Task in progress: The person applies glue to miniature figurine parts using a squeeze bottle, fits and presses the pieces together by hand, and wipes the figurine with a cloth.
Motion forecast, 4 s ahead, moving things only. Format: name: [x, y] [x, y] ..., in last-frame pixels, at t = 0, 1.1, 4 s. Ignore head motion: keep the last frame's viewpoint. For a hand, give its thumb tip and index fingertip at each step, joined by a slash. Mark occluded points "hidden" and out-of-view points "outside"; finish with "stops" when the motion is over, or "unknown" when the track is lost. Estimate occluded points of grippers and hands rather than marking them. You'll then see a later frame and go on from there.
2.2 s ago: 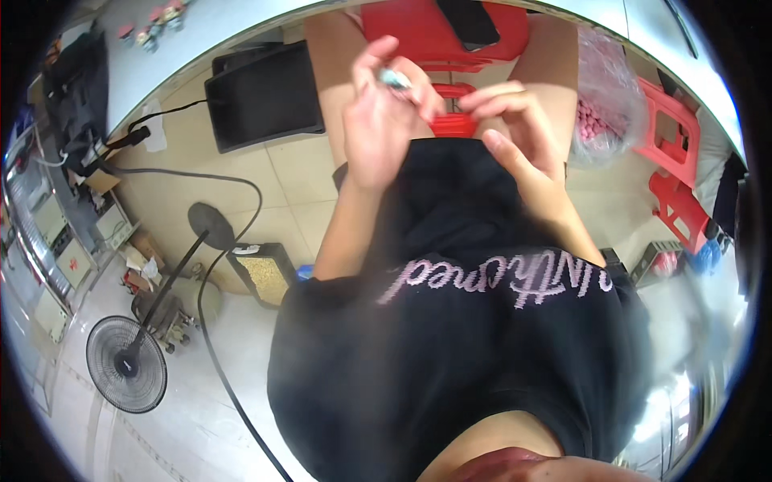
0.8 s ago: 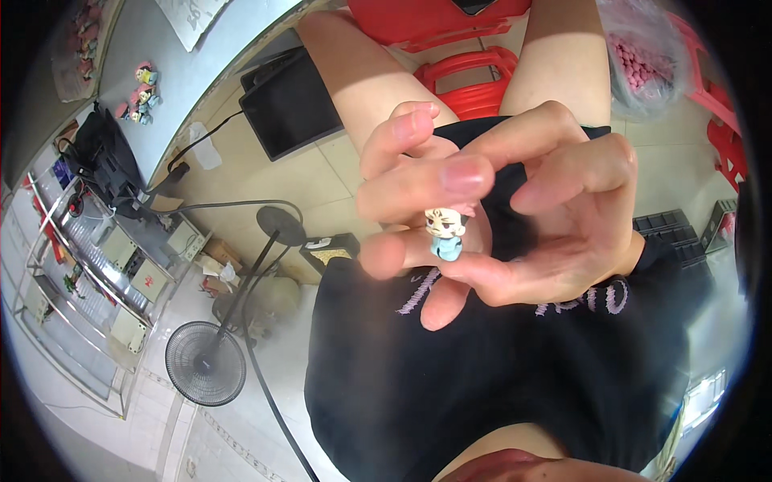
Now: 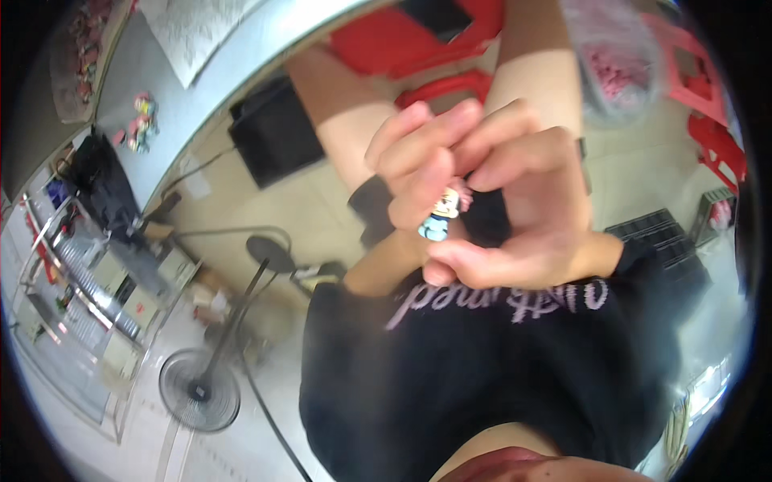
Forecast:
left hand: [428, 271]/[426, 145] [379, 175]/[374, 177] [407, 129]/[404, 124]

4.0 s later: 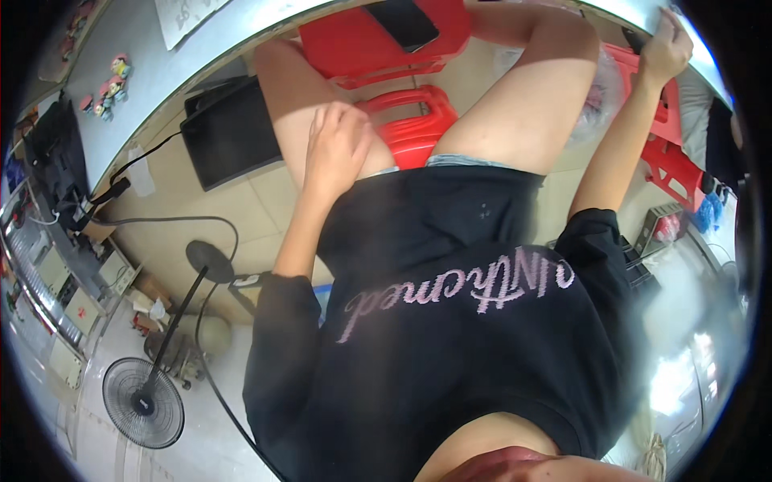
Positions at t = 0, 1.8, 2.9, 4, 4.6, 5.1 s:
left hand: [360, 125]/[357, 120] [495, 122]/[486, 109] [492, 222]/[491, 185] outside [421, 58]/[432, 65] [460, 88]/[453, 87]

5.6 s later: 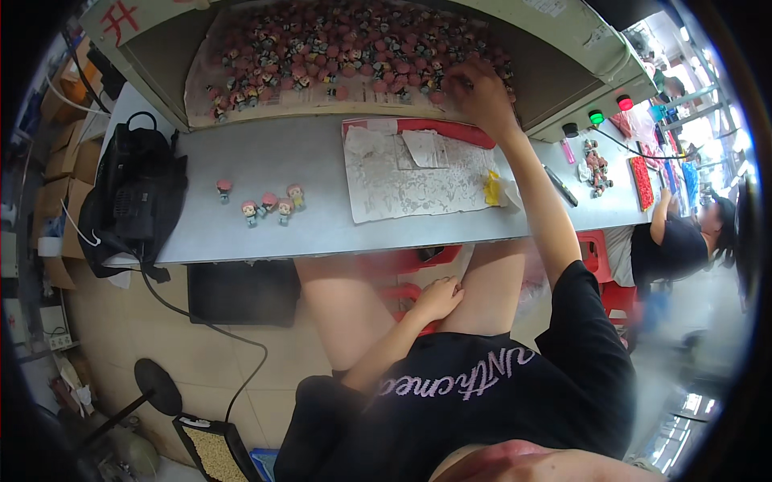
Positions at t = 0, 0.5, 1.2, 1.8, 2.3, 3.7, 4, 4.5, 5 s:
pink-haired miniature figurine: hidden hidden hidden [323, 25] [325, 187] [479, 288] [480, 287] [478, 284] [468, 279]
small piece of yellow tape: hidden hidden hidden hidden [329, 178] [486, 284] [485, 280] [483, 278] [473, 275]
left hand: [461, 291]/[456, 288] [461, 293]/[455, 290] [460, 287]/[453, 285] [454, 287]/[448, 284] [456, 289]/[449, 287] [470, 306]/[461, 272] [481, 307]/[460, 268] [485, 305]/[465, 267] [468, 293]/[458, 265]
right hand: [455, 82]/[454, 76] [448, 96]/[451, 87] [334, 35]/[333, 28] [336, 30]/[332, 20] [356, 193]/[324, 170] [490, 284]/[495, 241] [488, 281]/[492, 240] [485, 284]/[496, 253] [480, 279]/[485, 255]

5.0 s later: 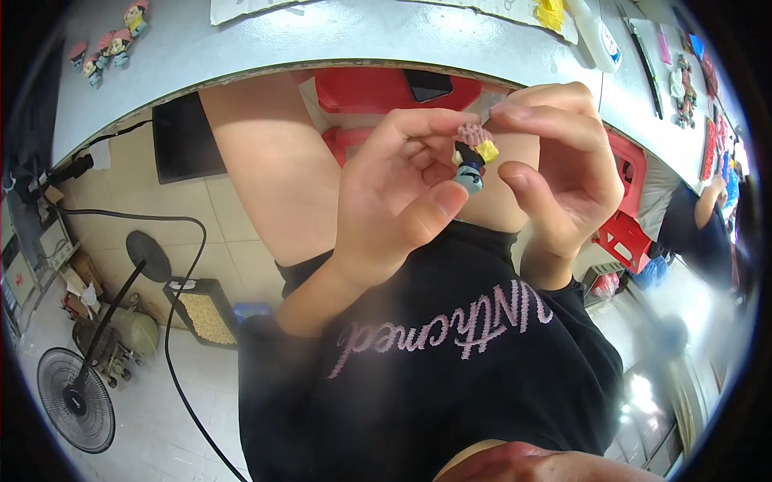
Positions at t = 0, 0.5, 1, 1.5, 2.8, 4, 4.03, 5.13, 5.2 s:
pink-haired miniature figurine: [472, 155] [479, 151] [476, 154] [478, 160] [486, 148] [490, 146] [492, 146] [488, 153] [486, 154]
left hand: [464, 193]/[459, 117] [478, 197]/[457, 104] [474, 200]/[450, 111] [474, 196]/[457, 117] [482, 175]/[452, 117] [491, 157]/[487, 120] [490, 160]/[487, 120] [476, 186]/[460, 132] [476, 184]/[462, 133]
right hand: [501, 164]/[526, 116] [502, 153]/[520, 131] [498, 155]/[517, 138] [509, 156]/[523, 139] [529, 153]/[494, 120] [523, 137]/[473, 121] [525, 141]/[482, 121] [516, 162]/[528, 139] [515, 163]/[527, 140]

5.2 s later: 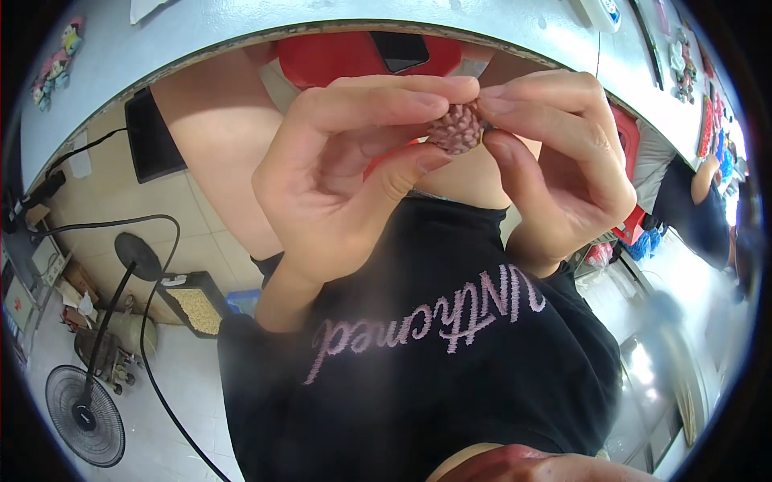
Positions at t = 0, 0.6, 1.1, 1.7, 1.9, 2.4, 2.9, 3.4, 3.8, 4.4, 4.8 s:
pink-haired miniature figurine: [457, 127] [466, 131] [479, 144] [474, 133] [467, 130] [470, 139] [475, 140] [477, 139] [463, 122] [453, 130] [461, 141]
small piece of yellow tape: hidden hidden hidden [488, 147] [480, 143] [480, 148] [488, 152] [487, 144] [473, 128] [467, 147] [484, 158]
left hand: [446, 165]/[421, 102] [446, 158]/[429, 102] [467, 184]/[445, 116] [460, 159]/[424, 74] [456, 157]/[421, 69] [447, 151]/[431, 73] [455, 154]/[436, 88] [452, 143]/[435, 98] [432, 126]/[415, 87] [421, 151]/[410, 81] [430, 165]/[413, 82]
right hand: [496, 136]/[511, 107] [503, 125]/[523, 112] [507, 132]/[533, 124] [513, 122]/[517, 96] [512, 133]/[517, 112] [509, 127]/[516, 102] [506, 131]/[522, 124] [514, 132]/[526, 127] [485, 139]/[508, 118] [483, 154]/[516, 137] [500, 168]/[523, 160]

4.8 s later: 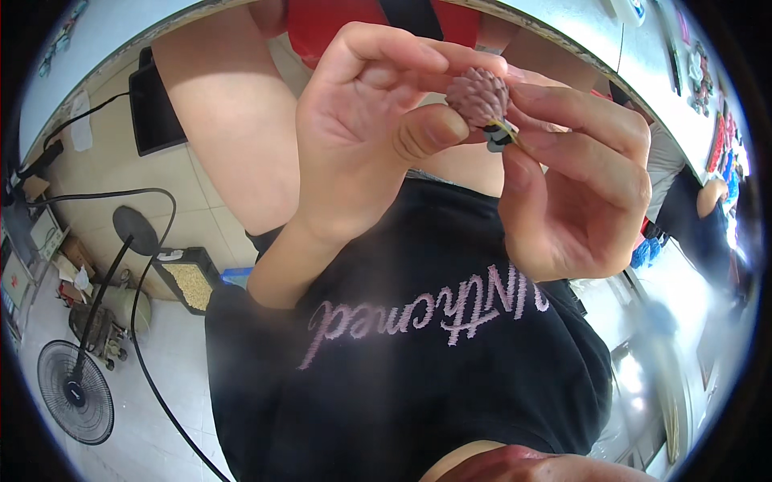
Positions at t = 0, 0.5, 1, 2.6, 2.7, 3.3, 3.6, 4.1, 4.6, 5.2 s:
pink-haired miniature figurine: [482, 106] [471, 92] [469, 82] [466, 104] [466, 105] [475, 96] [469, 82] [469, 80] [478, 87] [483, 95]
small piece of yellow tape: [505, 129] [575, 194] [591, 133] [552, 9] [550, 10] [596, 26] [608, 21] [500, 106] [481, 102] [483, 102]
left hand: [447, 126]/[431, 42] [407, 84]/[437, 33] [387, 64]/[441, 30] [440, 88]/[412, 95] [438, 88]/[412, 96] [409, 107]/[416, 63] [385, 72]/[400, 50] [401, 68]/[413, 34] [412, 80]/[422, 41] [425, 90]/[430, 48]
right hand: [521, 143]/[549, 133] [576, 234]/[583, 188] [610, 158]/[590, 123] [521, 154]/[547, 61] [520, 153]/[547, 62] [515, 152]/[546, 76] [518, 141]/[548, 74] [505, 134]/[535, 81] [489, 126]/[517, 83] [472, 128]/[507, 99]

